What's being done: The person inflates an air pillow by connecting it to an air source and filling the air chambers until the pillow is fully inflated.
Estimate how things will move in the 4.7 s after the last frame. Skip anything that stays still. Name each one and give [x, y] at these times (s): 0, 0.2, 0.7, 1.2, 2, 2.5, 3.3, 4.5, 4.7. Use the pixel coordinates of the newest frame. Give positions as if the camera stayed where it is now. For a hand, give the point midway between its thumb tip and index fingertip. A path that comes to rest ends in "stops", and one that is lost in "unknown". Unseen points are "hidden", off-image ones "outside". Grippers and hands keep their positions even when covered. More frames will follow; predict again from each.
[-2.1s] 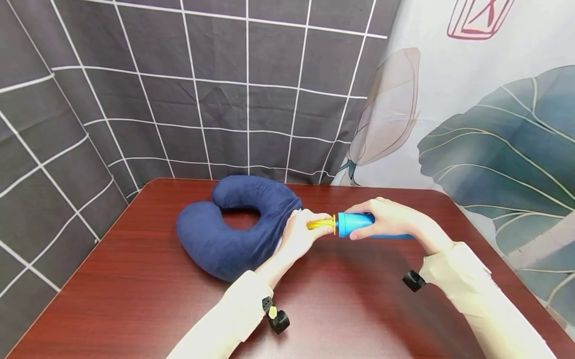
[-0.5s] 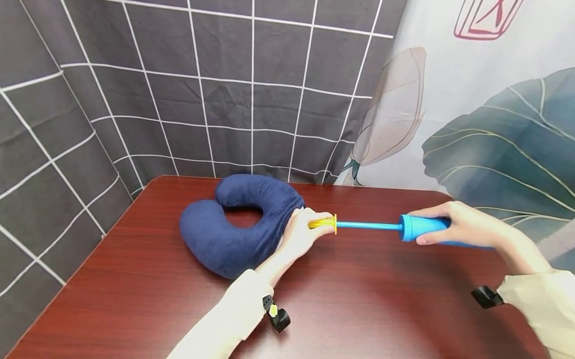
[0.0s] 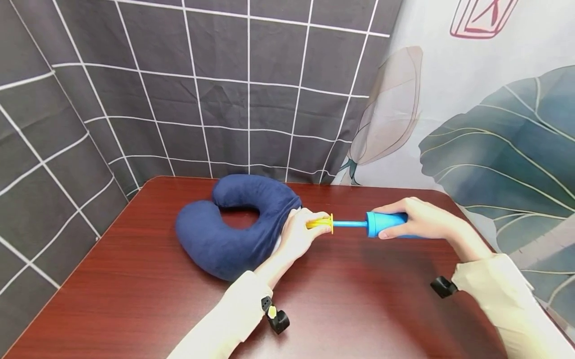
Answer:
navy U-shaped inflatable neck pillow: [260, 230] [259, 231] [259, 231] [260, 231] [257, 220] stops
blue hand pump with yellow nozzle: [385, 224] [373, 223] [357, 224] stops
left hand: [335, 223] [335, 223] [335, 223] [331, 216] [316, 211] [304, 220] [284, 221] stops
right hand: [381, 226] [365, 224] [346, 226] [348, 226] [347, 228] [349, 228] [349, 229] [343, 234] [344, 233]

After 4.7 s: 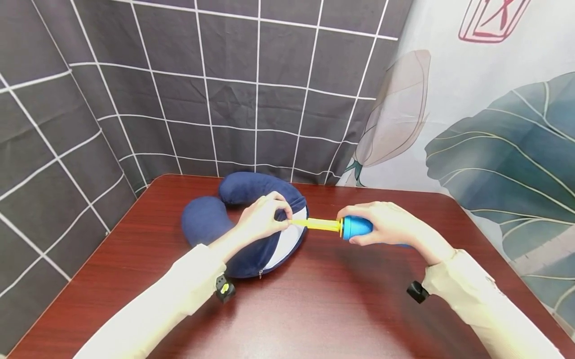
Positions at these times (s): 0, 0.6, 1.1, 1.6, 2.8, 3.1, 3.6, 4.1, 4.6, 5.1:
blue hand pump with yellow nozzle: [364, 228] [371, 237] [385, 235] [381, 225] [390, 222] [390, 221] [390, 223] [390, 221] [391, 218] [391, 216]
right hand: [349, 233] [355, 236] [371, 234] [371, 226] [380, 215] [380, 213] [379, 207] [379, 202] [378, 203] [374, 203]

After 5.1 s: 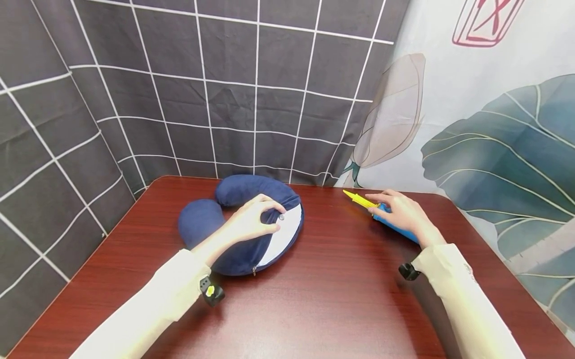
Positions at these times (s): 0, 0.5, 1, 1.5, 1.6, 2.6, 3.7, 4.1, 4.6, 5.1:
right hand: [372, 203] [332, 204] [301, 211] [296, 213] [297, 213] [289, 218] [287, 221] stops

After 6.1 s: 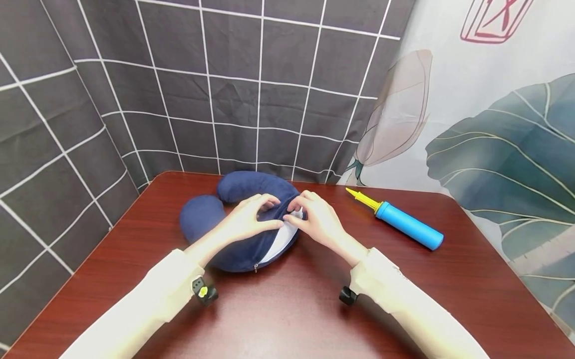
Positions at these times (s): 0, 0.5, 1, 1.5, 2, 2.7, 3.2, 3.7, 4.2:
left hand: [284, 215] [270, 224] [256, 238] [249, 249] stops
right hand: [290, 216] [282, 234] [262, 266] [261, 273] [259, 271] [267, 267] [280, 262] [289, 255] [297, 241]

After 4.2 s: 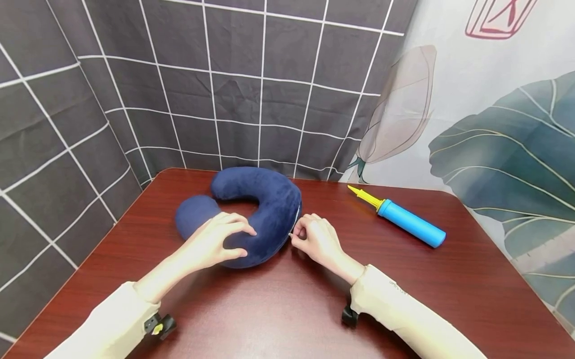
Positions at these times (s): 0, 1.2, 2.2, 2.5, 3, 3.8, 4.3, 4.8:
left hand: [254, 246] [269, 232] stops
right hand: [299, 238] [299, 237] [305, 224] [306, 220] [308, 212] [307, 202] [305, 195] [308, 197]

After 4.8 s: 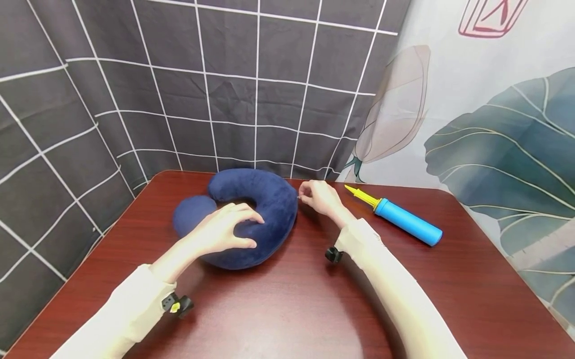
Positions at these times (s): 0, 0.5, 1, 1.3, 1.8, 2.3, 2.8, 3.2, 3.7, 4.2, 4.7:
navy U-shaped inflatable neck pillow: [268, 223] [268, 227] [267, 228] [267, 228] [265, 228] [254, 234] [255, 229] [254, 227] [257, 231] [268, 232] [279, 221]
left hand: [263, 236] [251, 244] [251, 246] [251, 246] [248, 237] [227, 215] [223, 194] [223, 190] [220, 190] [220, 187] [227, 187]
right hand: [304, 197] [311, 211] [312, 205] [310, 203] [305, 200] [273, 214] [240, 235] [237, 243] [248, 243] [273, 238] [296, 226]

